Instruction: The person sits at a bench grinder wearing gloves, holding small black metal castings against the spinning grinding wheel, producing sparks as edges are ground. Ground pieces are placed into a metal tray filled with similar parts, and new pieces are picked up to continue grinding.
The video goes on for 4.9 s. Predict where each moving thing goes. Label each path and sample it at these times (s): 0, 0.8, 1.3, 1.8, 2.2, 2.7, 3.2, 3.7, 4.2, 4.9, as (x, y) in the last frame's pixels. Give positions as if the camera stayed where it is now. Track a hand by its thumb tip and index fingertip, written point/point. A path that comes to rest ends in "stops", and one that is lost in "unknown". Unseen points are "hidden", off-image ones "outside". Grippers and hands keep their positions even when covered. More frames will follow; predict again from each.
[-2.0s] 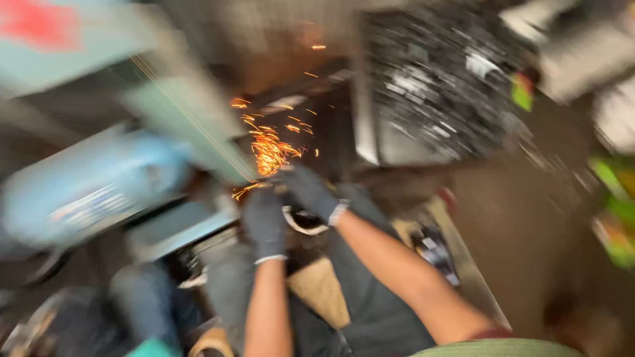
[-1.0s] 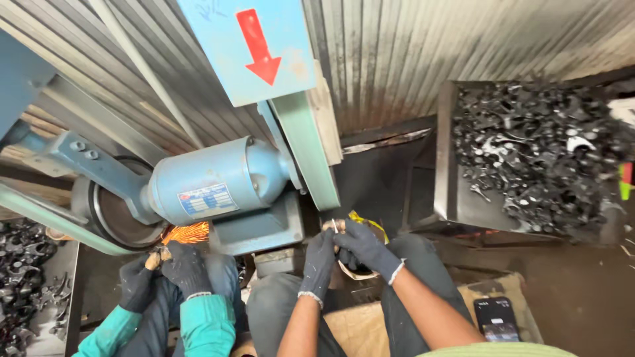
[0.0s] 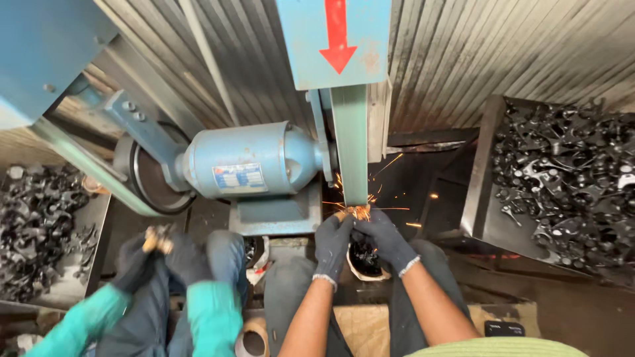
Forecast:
small black metal casting: (355, 212) (356, 214) (369, 223) (372, 202) hidden hidden hidden hidden hidden hidden
small black metal casting: hidden hidden hidden hidden hidden (392, 254) (372, 233) (348, 218) (369, 227) (371, 230)
left hand: (350, 218)/(352, 217) (351, 221)/(358, 229) (364, 230)/(359, 244) (367, 221)/(376, 216) (371, 243)/(369, 232) (387, 264)/(388, 237) (367, 250)/(363, 227) (341, 225)/(339, 225) (362, 227)/(357, 227) (367, 237)/(363, 228)
right hand: (354, 221)/(350, 218) (355, 215)/(354, 220) (375, 226)/(373, 217) (378, 200)/(375, 192) (511, 219)/(508, 207) (400, 262)/(396, 248) (378, 241)/(378, 240) (354, 221)/(350, 219) (374, 230)/(372, 229) (378, 238)/(376, 229)

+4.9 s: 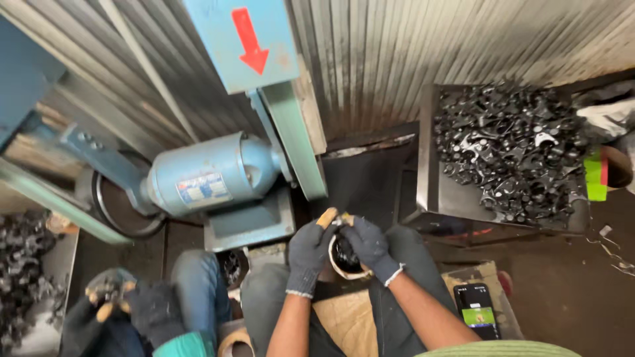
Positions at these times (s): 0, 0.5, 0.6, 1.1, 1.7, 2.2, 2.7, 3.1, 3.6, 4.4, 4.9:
small black metal casting: (337, 222) (321, 213) (327, 215) (329, 226) (316, 216) (327, 212) (331, 207) (328, 236) (320, 232) (322, 221) (320, 208)
left hand: (334, 229)/(330, 222) (317, 216)/(321, 221) (323, 218)/(321, 230) (327, 231)/(325, 217) (319, 233)/(313, 230) (327, 216)/(323, 225) (332, 223)/(328, 218) (318, 233)/(321, 229) (311, 237)/(319, 239) (323, 227)/(328, 227) (316, 211)/(319, 214)
right hand: (345, 229)/(343, 221) (330, 215)/(328, 217) (335, 217)/(332, 214) (333, 225)/(329, 224) (327, 218)/(329, 221) (338, 211)/(333, 215) (337, 215)/(333, 213) (327, 253)/(333, 235) (322, 246)/(315, 223) (326, 233)/(316, 216) (316, 217)/(312, 213)

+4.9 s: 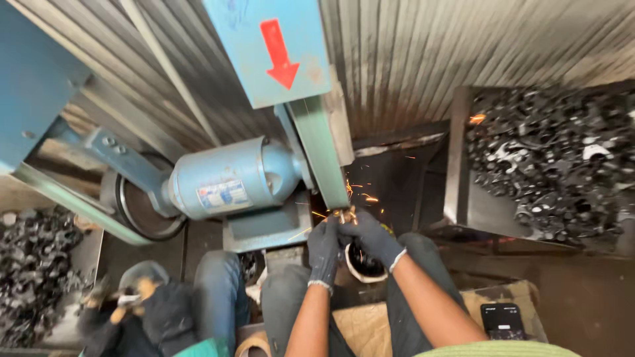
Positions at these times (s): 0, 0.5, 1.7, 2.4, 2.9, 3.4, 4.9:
small black metal casting: (342, 215) (348, 230) (357, 201) hidden hidden hidden hidden
left hand: (338, 219)/(341, 221) (342, 231)/(351, 232) (358, 216)/(363, 213) (363, 243)/(351, 244) (373, 254)/(368, 252) (373, 243)/(370, 227) (367, 244)/(363, 228)
right hand: (338, 225)/(334, 220) (345, 238)/(336, 226) (361, 195)/(359, 184) (418, 197)/(421, 191) (487, 200)/(485, 192) (384, 236)/(386, 219) (377, 237)/(374, 241)

